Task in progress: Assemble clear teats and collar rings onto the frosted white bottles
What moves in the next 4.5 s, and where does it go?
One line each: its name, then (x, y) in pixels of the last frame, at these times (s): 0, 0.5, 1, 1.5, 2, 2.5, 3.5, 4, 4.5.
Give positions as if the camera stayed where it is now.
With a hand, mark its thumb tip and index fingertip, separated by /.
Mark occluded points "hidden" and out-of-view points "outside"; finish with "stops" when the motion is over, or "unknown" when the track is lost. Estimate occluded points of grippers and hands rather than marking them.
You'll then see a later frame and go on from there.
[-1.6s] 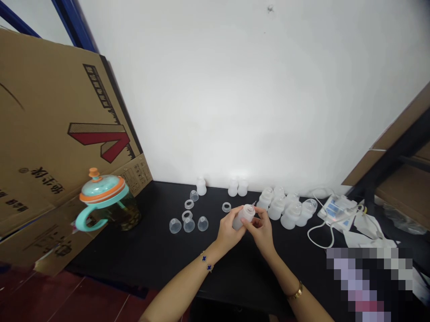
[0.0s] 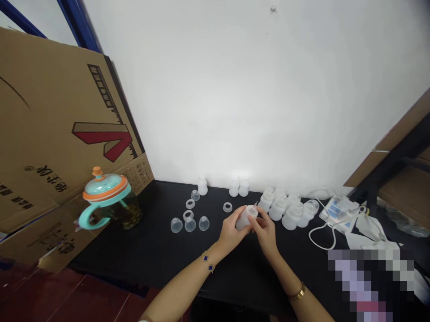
frosted white bottle with collar and teat: (246, 217) (248, 219) (249, 220) (248, 220) (251, 227) (244, 222) (245, 221) (245, 222) (249, 221)
left hand: (251, 224)/(247, 207) (253, 226)/(249, 208) (255, 227)/(251, 209) (253, 227)/(249, 209) (254, 224)/(248, 208) (243, 213)/(241, 204) (250, 219)/(241, 207) (250, 220)/(243, 208) (230, 208)/(233, 203)
right hand: (249, 216)/(251, 208) (249, 217)/(255, 214) (248, 217)/(256, 216) (251, 215)/(255, 214) (252, 211)/(254, 213) (250, 210)/(248, 209) (251, 210)/(246, 208) (250, 211)/(245, 208) (254, 210)/(250, 209)

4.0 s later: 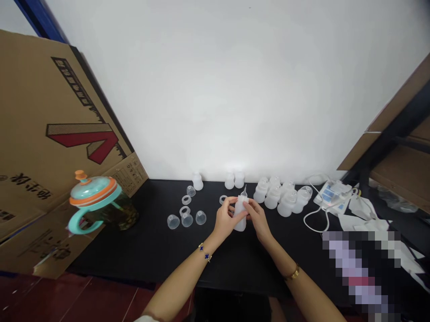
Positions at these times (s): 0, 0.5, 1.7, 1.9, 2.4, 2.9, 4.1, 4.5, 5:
frosted white bottle with collar and teat: (241, 213) (244, 212) (247, 211) (246, 211) (246, 212) (247, 213) (239, 223) stops
clear dome cap: (201, 217) (201, 217) hidden hidden hidden (230, 207) (224, 196) (227, 198) (229, 200)
left hand: (246, 211)/(238, 200) (225, 201)/(229, 196) (216, 211)/(206, 201) (216, 211)/(205, 202) (227, 215)/(226, 204) (232, 212)/(234, 200) (223, 192)/(223, 190) (227, 195)/(225, 190) (230, 197)/(228, 194)
right hand: (245, 202)/(240, 200) (249, 201)/(246, 200) (250, 200)/(248, 199) (250, 200)/(248, 198) (249, 201)/(248, 199) (248, 201)/(246, 199) (234, 210)/(232, 209) (235, 209)/(234, 206) (237, 207)/(235, 205)

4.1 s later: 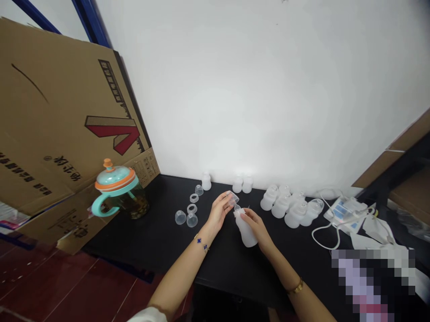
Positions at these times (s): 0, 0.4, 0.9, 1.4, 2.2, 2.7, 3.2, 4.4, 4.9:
clear dome cap: (233, 199) (236, 200) (238, 202) (238, 203) (239, 201) (239, 202) (240, 202) stops
left hand: (231, 195)/(231, 193) (235, 198)/(233, 193) (238, 200)/(236, 197) (239, 200)/(237, 198) (238, 200)/(236, 198) (239, 200)/(237, 198) (241, 203)/(238, 198) (242, 203)/(240, 199) (243, 204)/(241, 199)
right hand: (241, 214)/(239, 212) (242, 213)/(241, 210) (244, 211)/(242, 208) (245, 210)/(242, 208) (245, 209)/(242, 207) (245, 210)/(243, 207) (246, 209)/(243, 207) stops

